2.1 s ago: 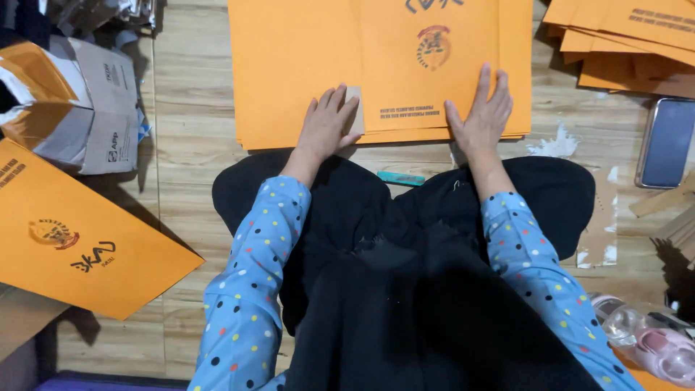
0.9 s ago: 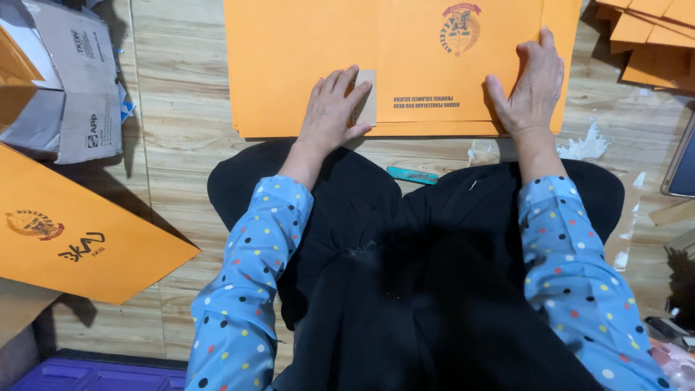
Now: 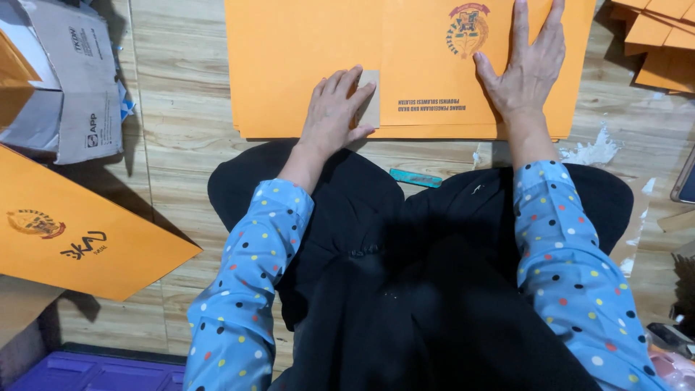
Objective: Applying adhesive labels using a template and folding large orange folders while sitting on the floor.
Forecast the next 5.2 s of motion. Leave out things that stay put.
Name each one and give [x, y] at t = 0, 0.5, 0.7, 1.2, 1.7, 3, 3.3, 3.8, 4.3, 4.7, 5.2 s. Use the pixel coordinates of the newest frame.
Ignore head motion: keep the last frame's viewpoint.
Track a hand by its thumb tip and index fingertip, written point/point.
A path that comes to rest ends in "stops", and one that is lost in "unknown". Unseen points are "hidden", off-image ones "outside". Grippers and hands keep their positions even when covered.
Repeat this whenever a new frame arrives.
large orange printed folder: [396, 61] [395, 62] [396, 61] [394, 61] [393, 62] [408, 6] [407, 3] [406, 1] [406, 0] [394, 34] [392, 59]
left hand: [371, 131]/[371, 87] [370, 131]/[371, 87] [370, 131]/[371, 87] [370, 131]/[370, 87] [354, 99]/[365, 95] [365, 126]/[370, 85] [363, 126]/[369, 84] [364, 126]/[370, 84] [364, 122]/[370, 82] [363, 125]/[368, 87] [365, 128]/[369, 88]
right hand: [475, 50]/outside [472, 53]/[518, 1] [472, 53]/[517, 2] [472, 48]/outside [474, 64]/[527, 20] [460, 131]/[523, 63] [462, 129]/[524, 63] [459, 128]/[522, 63] [459, 126]/[520, 62] [453, 126]/[511, 65] [460, 112]/[523, 59]

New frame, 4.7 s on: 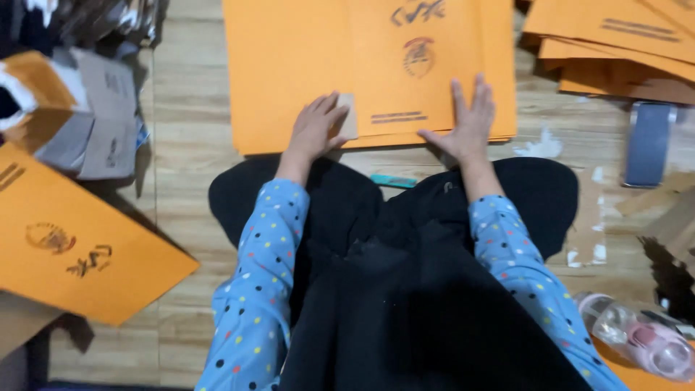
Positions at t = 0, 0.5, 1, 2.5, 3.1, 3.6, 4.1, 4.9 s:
large orange printed folder: [361, 65] [360, 83] [362, 78] [362, 86] [363, 86] [362, 86] stops
left hand: [343, 141]/[345, 110] [344, 141]/[345, 108] [344, 140]/[346, 107] [343, 140]/[346, 108] [343, 140]/[346, 108] [343, 141]/[345, 110] [336, 115]/[346, 112] [341, 140]/[343, 110]
right hand: [418, 134]/[453, 80] [421, 121]/[461, 74] [429, 79]/[464, 38] [422, 87]/[456, 44] [423, 85]/[458, 44] [418, 86]/[451, 46] [416, 86]/[446, 47] [414, 85]/[445, 46]

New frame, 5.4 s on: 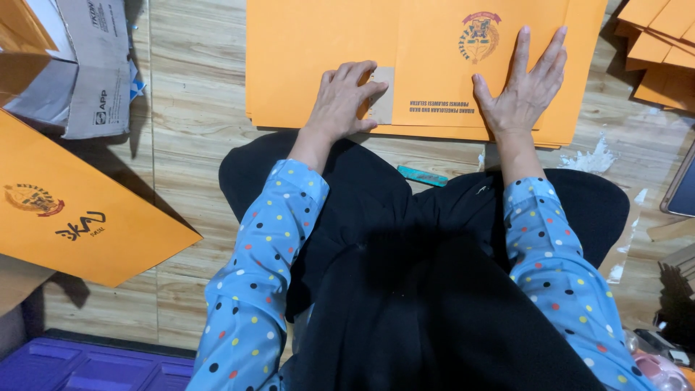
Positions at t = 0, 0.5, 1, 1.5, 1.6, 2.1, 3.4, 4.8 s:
large orange printed folder: [406, 62] [407, 59] [407, 57] [406, 55] [406, 54] [406, 55] [409, 52] [414, 2]
left hand: [375, 126]/[384, 89] [372, 123]/[383, 88] [366, 109]/[380, 92] [365, 114]/[381, 90] [364, 114]/[381, 90] [362, 115]/[379, 92] [394, 122]/[390, 97] [461, 105]/[480, 61]
right hand: [473, 72]/[527, 29] [475, 71]/[527, 29] [475, 69]/[526, 27] [474, 69]/[527, 26] [475, 69]/[528, 26] [475, 70]/[524, 27] [479, 68]/[525, 26] [503, 81]/[552, 49]

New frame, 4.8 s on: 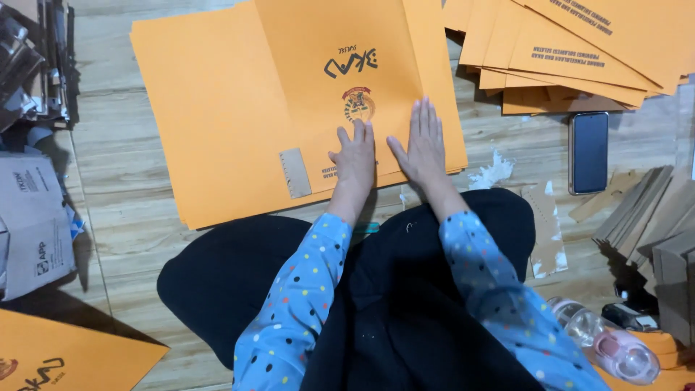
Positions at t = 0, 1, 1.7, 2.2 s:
large orange printed folder: [295, 100] [286, 94] [297, 107] [299, 131]
left hand: [366, 163]/[367, 126] [362, 157]/[366, 125] [367, 174]/[363, 148] [355, 224]/[329, 192]
right hand: [387, 138]/[416, 105] [379, 66]/[400, 25] [407, 204]/[432, 168] [424, 211]/[442, 174]

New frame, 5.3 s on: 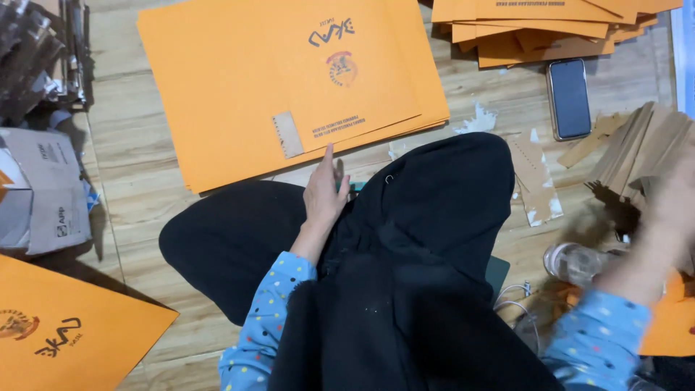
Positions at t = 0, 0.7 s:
left hand: [347, 178]/[330, 144] [316, 153]/[307, 127]

